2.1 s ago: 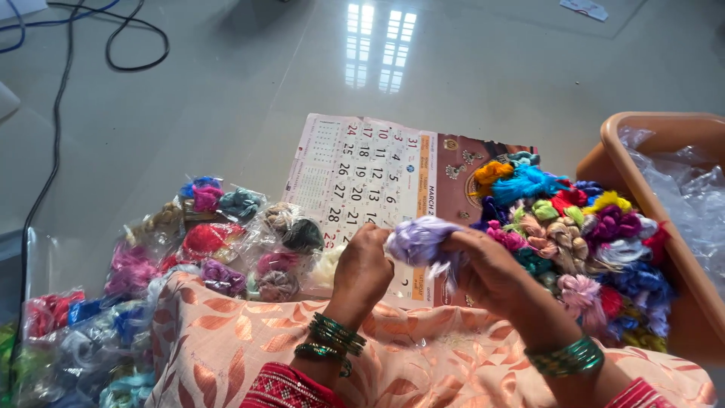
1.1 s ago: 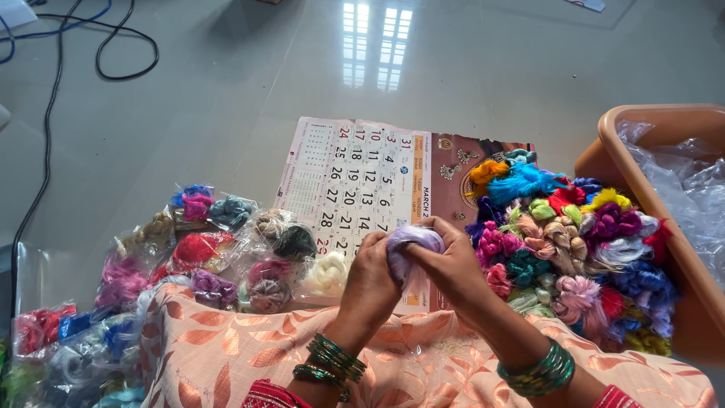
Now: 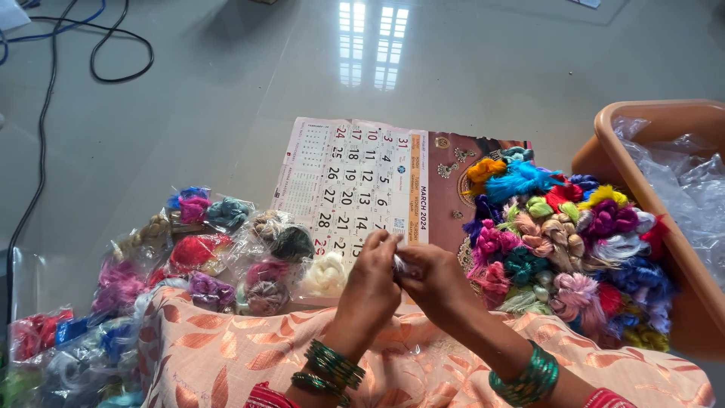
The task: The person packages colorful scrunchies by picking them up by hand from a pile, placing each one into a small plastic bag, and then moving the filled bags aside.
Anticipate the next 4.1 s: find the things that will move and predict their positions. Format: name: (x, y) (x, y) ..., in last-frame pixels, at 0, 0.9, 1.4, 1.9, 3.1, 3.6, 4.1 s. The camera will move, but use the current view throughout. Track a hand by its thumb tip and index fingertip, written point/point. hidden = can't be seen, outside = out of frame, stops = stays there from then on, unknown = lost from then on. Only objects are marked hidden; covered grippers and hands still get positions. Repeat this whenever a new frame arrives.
lavender scrunchie: (401, 264) (397, 261) (354, 254) (323, 249) (339, 243) (310, 241) (310, 241)
small clear plastic bag: (400, 265) (397, 264) (353, 258) (322, 255) (339, 247) (304, 244) (304, 244)
small clear plastic bag: hidden hidden hidden hidden hidden (715, 257) (408, 225)
left hand: (387, 270)/(394, 234) (387, 268)/(400, 238) (394, 282)/(414, 247) (301, 250)/(305, 227) (325, 230)/(325, 211) (341, 237)/(344, 221) (390, 223)/(401, 220)
right hand: (395, 273)/(394, 254) (409, 300)/(403, 288) (410, 310)/(408, 289) (434, 271)/(422, 241) (701, 265)/(712, 260) (721, 246)/(716, 249) (431, 247)/(423, 237)

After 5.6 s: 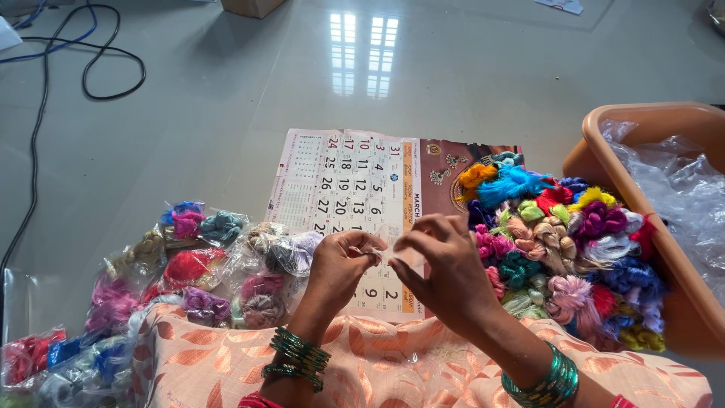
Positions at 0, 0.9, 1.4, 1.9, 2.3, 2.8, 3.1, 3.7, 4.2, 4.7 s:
magenta scrunchie: (599, 222) (599, 222) (599, 222) (599, 222) (599, 222) (582, 223) (583, 226) (510, 246) (420, 276) (419, 273)
small clear plastic bag: (385, 255) (393, 233) (387, 240) (388, 242) (386, 231) (377, 241) (378, 231) (383, 242) (386, 246) (406, 266)
left hand: (380, 257)/(385, 249) (369, 232)/(374, 234) (386, 238)/(362, 228) (385, 254)/(369, 237) (362, 257)/(372, 240) (351, 249)/(361, 232) (356, 249)/(358, 224) (368, 260)/(372, 231) (383, 268)/(386, 237) (416, 281)/(406, 260)
right hand: (392, 260)/(402, 240) (417, 238)/(408, 249) (406, 264)/(402, 214) (386, 291)/(387, 217) (431, 235)/(421, 216) (590, 213)/(599, 205) (592, 208)/(600, 202) (501, 207)/(481, 214) (420, 239)/(395, 251) (411, 274)/(402, 244)

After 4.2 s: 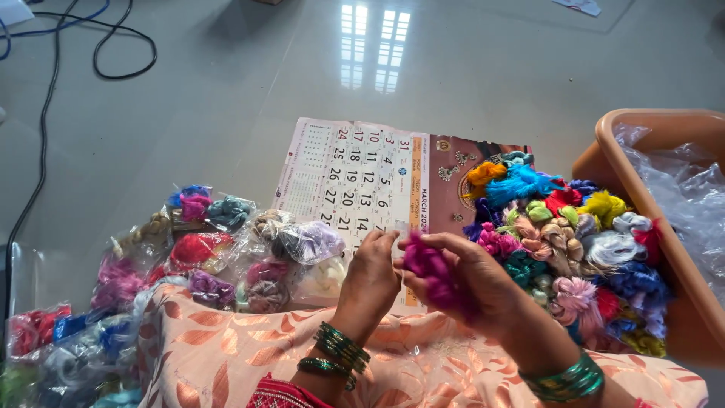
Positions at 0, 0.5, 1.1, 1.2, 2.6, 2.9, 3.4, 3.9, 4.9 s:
magenta scrunchie: (434, 272) (429, 269) (427, 254) (426, 257) (275, 216) (286, 208) stops
small clear plastic bag: (399, 240) (418, 262) (425, 257) (425, 259) (275, 218) (284, 210) stops
left hand: (391, 263)/(396, 232) (424, 278)/(415, 256) (415, 274)/(416, 254) (415, 273)/(414, 252) (253, 230)/(250, 216) (251, 228)/(248, 209) (357, 259)/(347, 234) (374, 262)/(371, 244) (393, 240)/(394, 246)
right hand: (432, 236)/(406, 246) (420, 271)/(412, 240) (414, 271)/(425, 241) (415, 270)/(428, 240) (477, 252)/(470, 228) (692, 225)/(711, 221) outside unknown

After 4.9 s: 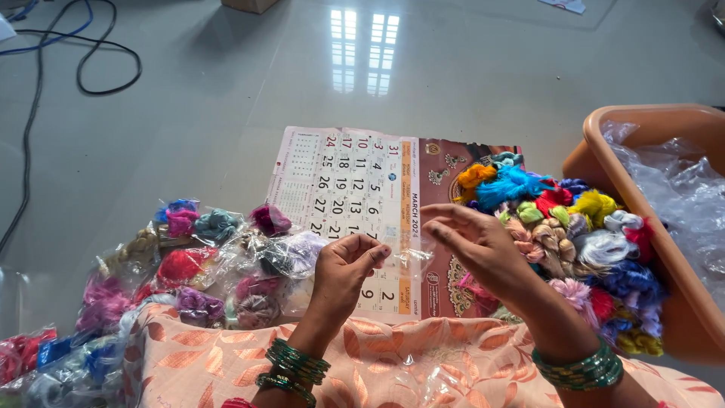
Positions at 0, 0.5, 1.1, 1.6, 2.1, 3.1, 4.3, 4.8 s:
small clear plastic bag: (406, 249) (402, 253) (411, 251) (406, 254) (394, 247) (379, 257) (376, 254) (374, 248)
left hand: (383, 248)/(384, 253) (390, 255)/(388, 243) (393, 262)/(386, 244) (389, 263)/(382, 239) (383, 248)/(374, 237) (380, 247)/(357, 234) (363, 254)/(365, 248) (355, 258)/(363, 237)
right hand: (431, 229)/(421, 215) (423, 233)/(414, 230) (427, 227)/(423, 228) (432, 226)/(427, 231) (416, 244)/(412, 211) (382, 277)/(395, 199) (528, 196)/(525, 188) (553, 257)/(567, 264)

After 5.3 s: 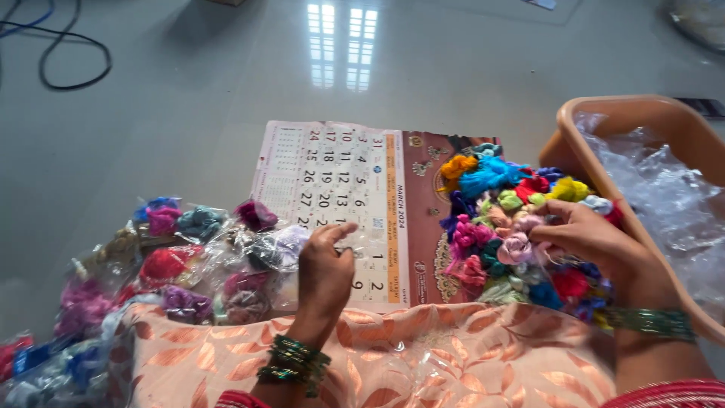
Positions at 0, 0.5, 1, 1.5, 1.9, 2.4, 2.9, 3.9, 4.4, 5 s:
light pink scrunchie: (518, 249) (464, 248) (413, 257) (391, 257) (391, 252) (391, 250) (386, 251) (384, 256) (393, 255) (395, 254)
small clear plastic bag: (362, 238) (376, 246) (385, 248) (373, 259) (386, 257) (387, 255) (383, 255) (382, 257) (391, 258) (392, 258)
left hand: (342, 249)/(352, 225) (365, 258)/(373, 234) (369, 258)/(373, 233) (378, 257)/(380, 242) (377, 265)/(380, 242) (376, 265)/(380, 248) (372, 265)/(375, 252) (375, 268)/(379, 254) (383, 270)/(386, 255) (392, 266)/(390, 251)
right hand: (530, 233)/(524, 225) (477, 200)/(446, 207) (418, 234)/(403, 239) (381, 244)/(378, 240) (378, 255)/(394, 242) (375, 255)/(392, 244) (379, 268)/(375, 254) (381, 263)/(387, 243) (379, 258)/(394, 245) (386, 261)/(381, 258)

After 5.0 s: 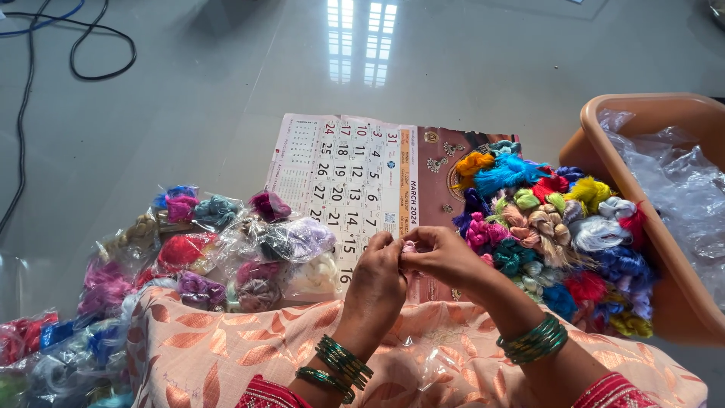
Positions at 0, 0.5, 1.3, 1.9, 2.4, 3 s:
light pink scrunchie: (408, 248) (400, 247) (411, 242) (394, 265) (395, 262) (383, 261)
small clear plastic bag: (404, 253) (396, 250) (401, 249) (393, 266) (394, 263) (383, 263)
left hand: (404, 260)/(403, 246) (392, 252)/(394, 235) (393, 259)/(399, 232) (386, 263)/(393, 234) (384, 259)/(392, 234) (387, 264)/(395, 240)
right hand: (398, 256)/(393, 252) (397, 256)/(405, 235) (400, 243)/(414, 230) (399, 274)/(384, 253) (395, 269)/(388, 258) (391, 273)/(389, 267)

